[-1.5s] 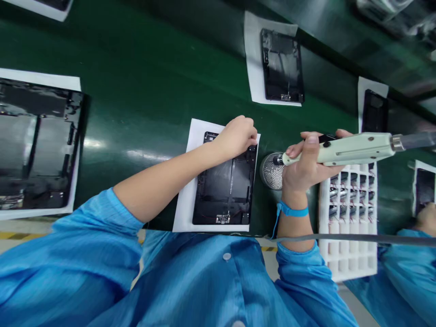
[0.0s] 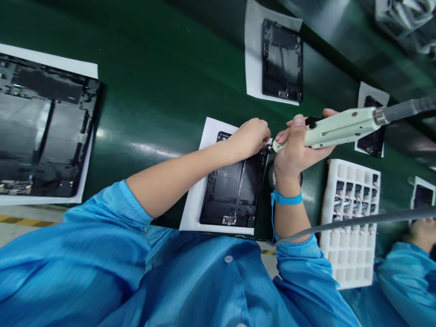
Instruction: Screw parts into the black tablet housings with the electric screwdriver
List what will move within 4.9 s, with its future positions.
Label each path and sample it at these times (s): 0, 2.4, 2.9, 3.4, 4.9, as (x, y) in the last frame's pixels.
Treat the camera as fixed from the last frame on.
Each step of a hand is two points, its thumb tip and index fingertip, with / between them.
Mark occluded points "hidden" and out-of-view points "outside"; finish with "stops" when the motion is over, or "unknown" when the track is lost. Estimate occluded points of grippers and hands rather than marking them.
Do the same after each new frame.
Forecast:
pale green electric screwdriver: (337, 129) (340, 176) (348, 187) (349, 195) (360, 199)
left hand: (259, 141)/(261, 147) (369, 161)/(360, 166) (353, 169)/(344, 171) (353, 169)/(343, 170) (263, 102)/(255, 86)
right hand: (303, 118)/(324, 111) (342, 247)/(312, 195) (337, 243)/(335, 209) (343, 252)/(334, 217) (367, 242)/(320, 183)

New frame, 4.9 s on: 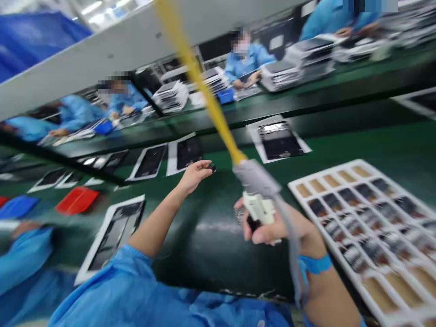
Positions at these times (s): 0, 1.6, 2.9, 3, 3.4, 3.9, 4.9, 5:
pale green electric screwdriver: (259, 209) (268, 191) (269, 187) (266, 187) (263, 186) stops
black tablet housing on white paper: (150, 162) (173, 155) (209, 220) stops
bunch of small black wired parts: (212, 168) (167, 200) stops
small black wired part: hidden hidden hidden hidden (181, 195) (223, 186) (228, 190) (228, 190)
left hand: (212, 171)/(210, 165) (180, 160)/(177, 161) (168, 199)/(167, 200) (164, 201)/(164, 199) (182, 192)/(180, 193) (223, 184)/(222, 185) (231, 182)/(230, 185) (231, 182)/(231, 185)
right hand: (250, 245)/(232, 209) (240, 200)/(252, 185) (244, 188)/(259, 177) (242, 189)/(258, 178) (238, 188)/(255, 176) stops

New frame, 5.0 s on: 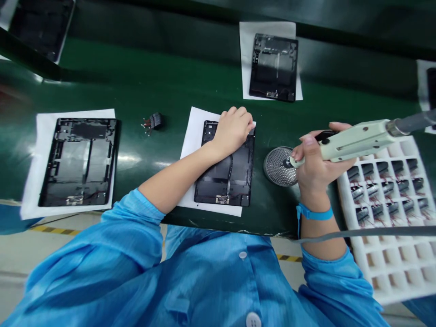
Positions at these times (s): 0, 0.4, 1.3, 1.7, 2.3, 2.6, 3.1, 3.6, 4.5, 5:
pale green electric screwdriver: (351, 141) (349, 142) (353, 143) (350, 142) (388, 113) (350, 70) (315, 80) (313, 81) (395, 120) (366, 123)
left hand: (252, 124)/(248, 127) (250, 136)/(258, 140) (247, 132)/(253, 137) (250, 125)/(254, 125) (256, 128)/(256, 127) (255, 125)/(255, 130) (254, 125)/(255, 133) (253, 125)/(254, 133) (255, 125)/(254, 130) (252, 125)/(252, 130)
right hand: (305, 136)/(326, 128) (303, 138)/(323, 129) (307, 138)/(324, 131) (306, 137)/(324, 129) (346, 101)/(381, 83) (307, 74)/(333, 53) (277, 82)/(295, 71) (276, 85)/(296, 74) (337, 103)/(364, 97) (326, 113)/(350, 107)

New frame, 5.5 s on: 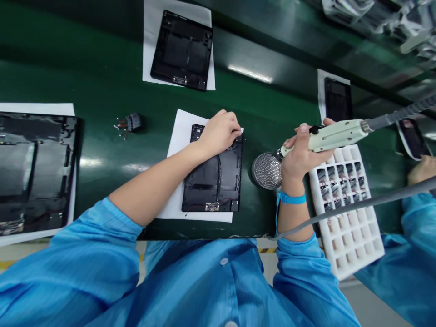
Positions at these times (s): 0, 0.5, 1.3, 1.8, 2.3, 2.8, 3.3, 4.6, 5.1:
pale green electric screwdriver: (330, 136) (332, 136) (336, 138) (344, 109) (296, 101) (290, 102) (290, 101) (298, 102) (292, 101)
right hand: (305, 125)/(321, 123) (309, 125)/(324, 121) (309, 126)/(327, 122) (317, 96)/(337, 84) (272, 94)/(292, 81) (267, 94)/(284, 85) (264, 95)/(283, 81) (272, 96)/(302, 76) (262, 96)/(282, 84)

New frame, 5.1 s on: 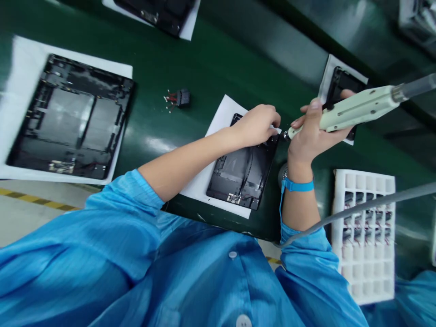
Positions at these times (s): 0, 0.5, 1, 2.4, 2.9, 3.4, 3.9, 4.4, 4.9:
pale green electric screwdriver: (351, 111) (372, 170) (370, 184) (352, 183) (338, 174) (352, 163) (357, 163) (354, 165) (360, 169)
black tablet housing on white paper: (243, 163) (239, 169) (249, 170) (242, 43) (219, 23) stops
black tablet housing on white paper: (155, 12) (155, 12) (155, 12) (155, 12) outside outside (235, 168) (229, 180) (235, 170)
left hand: (270, 128)/(273, 130) (205, 166)/(199, 158) (228, 157)/(220, 134) (240, 21)/(229, 10) unknown
right hand: (320, 99)/(343, 91) (356, 146)/(388, 140) (340, 164)/(359, 160) (329, 163)/(337, 160) (328, 160)/(332, 155) (337, 158)/(340, 154) (342, 154)/(341, 152) (337, 155)/(338, 151) (338, 156)/(345, 150)

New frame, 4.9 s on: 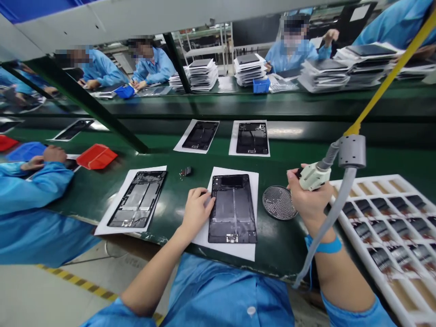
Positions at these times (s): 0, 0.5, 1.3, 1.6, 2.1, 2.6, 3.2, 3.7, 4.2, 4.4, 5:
pale green electric screwdriver: (313, 176) (313, 177) (312, 179) (312, 179) (312, 179) (312, 180) (312, 181) (314, 178) (305, 168) (319, 170) (324, 180)
black tablet housing on white paper: (232, 208) (224, 213) (228, 220) stops
left hand: (210, 196)/(212, 195) (205, 199)/(206, 192) (204, 214)/(209, 210) (190, 177)/(192, 173) (184, 175)/(186, 179) (239, 186)/(238, 187) (245, 183)/(245, 187) (246, 182)/(246, 187) stops
right hand: (288, 173)/(298, 167) (287, 173)/(297, 169) (284, 174)/(297, 171) (284, 175)/(295, 172) (284, 173)/(295, 172) (283, 174)/(296, 171) (285, 175)/(296, 173) (286, 170)/(302, 168) (276, 161)/(294, 160) (284, 163)/(300, 163) (290, 170)/(310, 166)

